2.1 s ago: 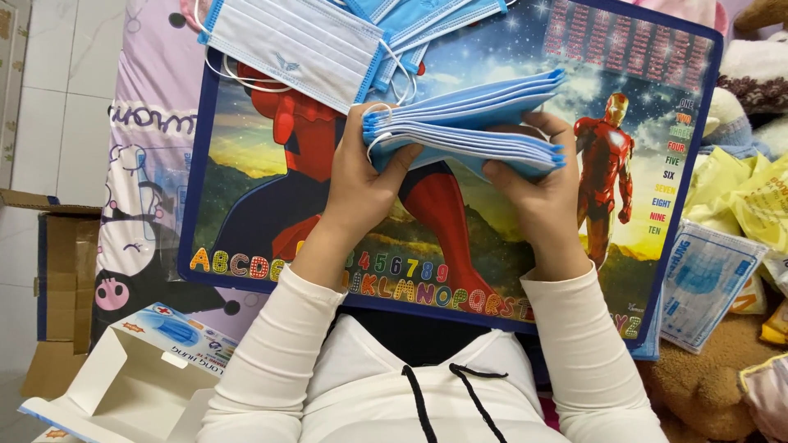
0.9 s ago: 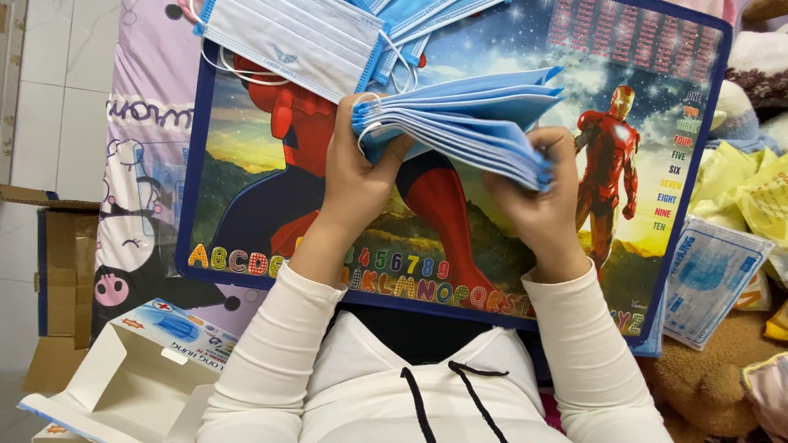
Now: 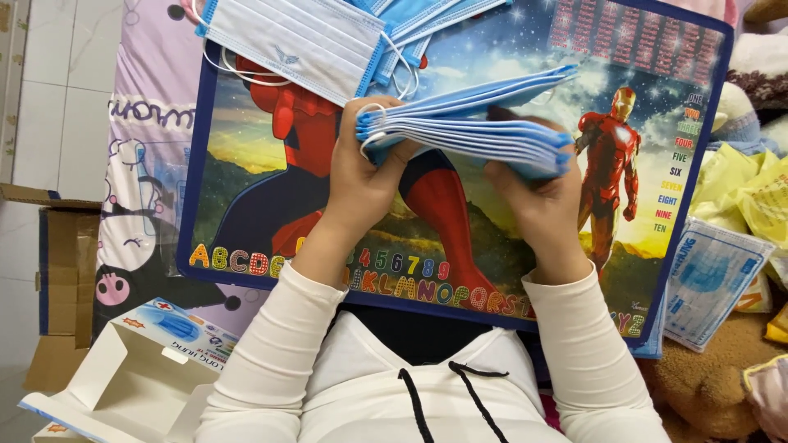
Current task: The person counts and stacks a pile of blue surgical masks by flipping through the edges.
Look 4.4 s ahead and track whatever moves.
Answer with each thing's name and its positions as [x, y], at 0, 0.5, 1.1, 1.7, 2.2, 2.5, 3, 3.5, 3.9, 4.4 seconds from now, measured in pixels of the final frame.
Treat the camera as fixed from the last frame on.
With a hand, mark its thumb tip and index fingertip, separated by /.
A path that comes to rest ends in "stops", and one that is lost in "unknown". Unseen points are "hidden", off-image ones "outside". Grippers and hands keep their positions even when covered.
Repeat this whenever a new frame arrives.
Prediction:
stack of blue surgical masks: [465, 123] [471, 121] [462, 120] [470, 122] [463, 122] [463, 124] [468, 121] [447, 135] stops
left hand: [424, 134]/[400, 121] [426, 138]/[406, 123] [419, 134]/[398, 115] [423, 134]/[402, 114] [421, 135]/[400, 114] [421, 135]/[400, 113] [420, 134]/[399, 111] [415, 131]/[388, 107] stops
right hand: [482, 167]/[515, 123] [496, 140]/[531, 125] [493, 156]/[562, 130] [488, 160]/[556, 97] [481, 161]/[506, 142] [482, 160]/[506, 134] [492, 150]/[565, 114] [472, 179]/[502, 163] [473, 163]/[494, 134] [479, 162]/[496, 139]

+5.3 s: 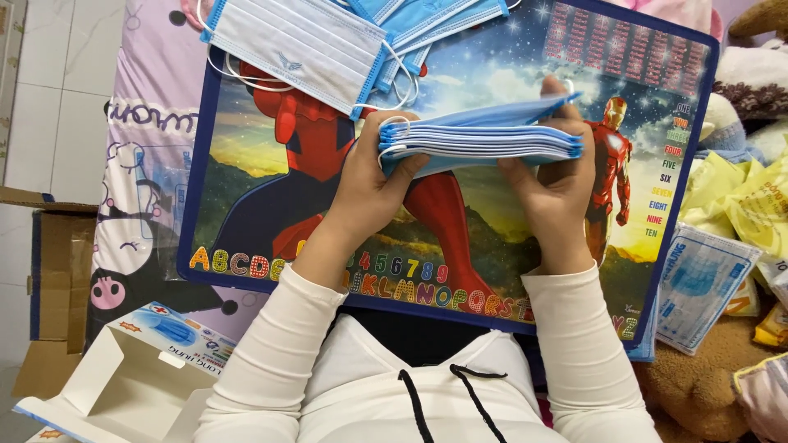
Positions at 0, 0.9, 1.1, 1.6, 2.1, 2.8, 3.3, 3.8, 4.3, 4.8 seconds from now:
stack of blue surgical masks: [480, 139] [454, 136] [458, 136] [465, 140] [484, 153] [488, 166] [490, 151] [486, 149] [487, 162] [487, 153]
left hand: [428, 153]/[414, 125] [415, 144]/[395, 111] [417, 145]/[396, 111] [422, 142]/[405, 125] [430, 159]/[420, 138] [436, 167]/[430, 144] [431, 158]/[422, 135] [441, 162]/[422, 126] [449, 173]/[434, 139] [444, 160]/[421, 132]
right hand: [497, 157]/[537, 134] [482, 159]/[510, 152] [482, 160]/[524, 148] [486, 163]/[516, 132] [511, 175]/[576, 105] [598, 152]/[539, 131] [629, 148]/[565, 123] [495, 168]/[547, 120] [598, 140]/[545, 155] [493, 178]/[531, 137]

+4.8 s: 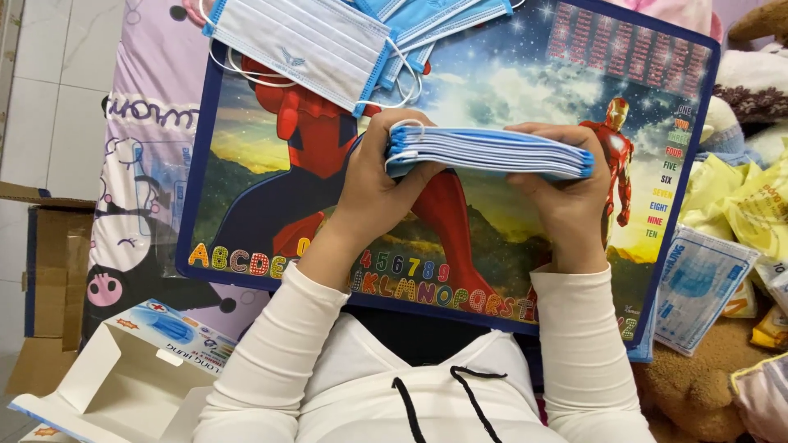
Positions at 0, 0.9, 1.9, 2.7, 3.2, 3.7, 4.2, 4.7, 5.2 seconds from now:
stack of blue surgical masks: [490, 151] [500, 109] [502, 117] [499, 112] [500, 111] [504, 110] [498, 120] [501, 109] [496, 116]
left hand: [447, 158]/[425, 129] [396, 135]/[407, 127] [438, 179]/[444, 169] [424, 153]/[429, 153] [431, 157]/[430, 152] [430, 157]/[420, 147] [463, 212]/[467, 168] [427, 153]/[443, 135] [440, 192]/[420, 132]
right hand: [496, 177]/[533, 135] [514, 152]/[540, 128] [518, 152]/[539, 127] [514, 154]/[541, 128] [514, 154]/[539, 128] [514, 153]/[539, 129] [516, 155]/[538, 130] [519, 154]/[542, 126] [523, 152]/[547, 120]

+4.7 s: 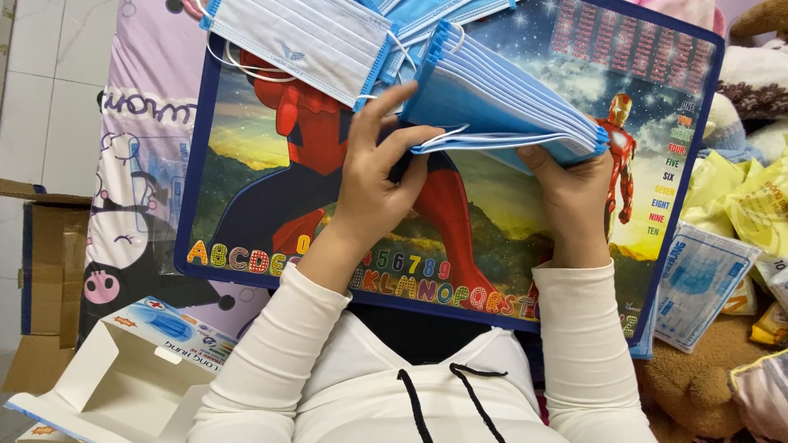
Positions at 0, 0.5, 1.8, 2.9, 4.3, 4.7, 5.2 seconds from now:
left hand: [428, 150]/[445, 132] [440, 189]/[422, 129] [452, 199]/[457, 171] [441, 201]/[454, 152] [441, 200]/[445, 145] [439, 174]/[460, 129] [436, 160]/[447, 128]
right hand: [520, 151]/[544, 123] [524, 149]/[548, 117] [518, 154]/[536, 135] [519, 152]/[536, 134] [519, 153]/[532, 140] [518, 151]/[532, 139] [519, 152]/[539, 127]

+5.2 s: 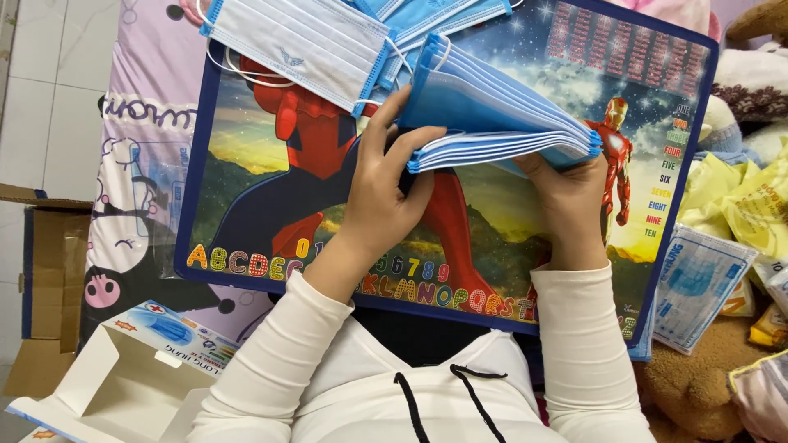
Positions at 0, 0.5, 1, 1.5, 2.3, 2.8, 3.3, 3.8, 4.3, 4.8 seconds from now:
stack of blue surgical masks: [495, 116] [496, 144] [500, 144] [494, 136] [493, 124] [492, 127] [489, 123] [491, 123] [490, 130] [491, 137]
left hand: [434, 163]/[444, 131] [442, 188]/[447, 170] [457, 199]/[459, 193] [443, 182]/[443, 176] [438, 178]/[425, 171] [435, 194]/[431, 179] [450, 186]/[455, 130] [436, 171]/[444, 147] [425, 203]/[433, 168] [437, 202]/[443, 170]
right hand: [516, 154]/[535, 130] [511, 155]/[529, 147] [521, 154]/[533, 147] [513, 156]/[528, 149] [511, 155]/[525, 142] [511, 154]/[524, 148] [509, 158]/[526, 143] [515, 160]/[536, 127] [511, 160]/[527, 143] [512, 158]/[525, 143]

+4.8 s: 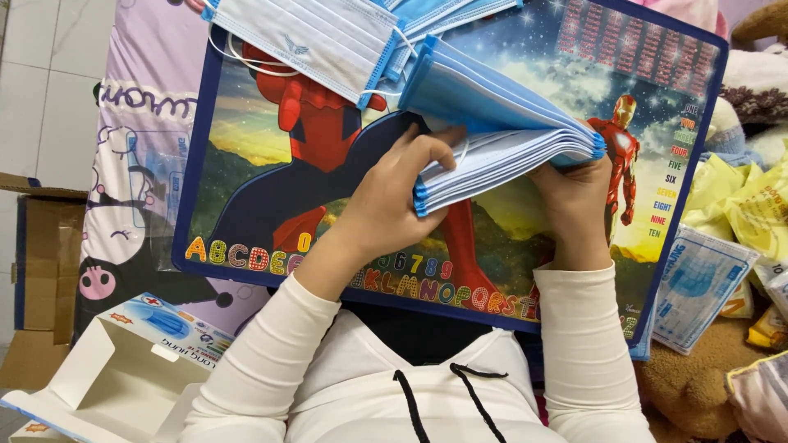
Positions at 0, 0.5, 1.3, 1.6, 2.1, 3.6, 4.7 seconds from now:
stack of blue surgical masks: [499, 133] [496, 129] [497, 137] [496, 132] [499, 146] [505, 153] [492, 150]
left hand: [442, 199]/[450, 165] [446, 172]/[442, 155] [449, 183]/[468, 143] [457, 178]/[461, 144] [454, 198]/[465, 141] [460, 161]/[438, 104] [427, 164]/[412, 108]
right hand: [518, 154]/[533, 140] [518, 157]/[538, 130] [517, 153]/[532, 147] [521, 160]/[547, 121] [513, 158]/[528, 152] [506, 181]/[543, 133] [502, 177]/[521, 149]

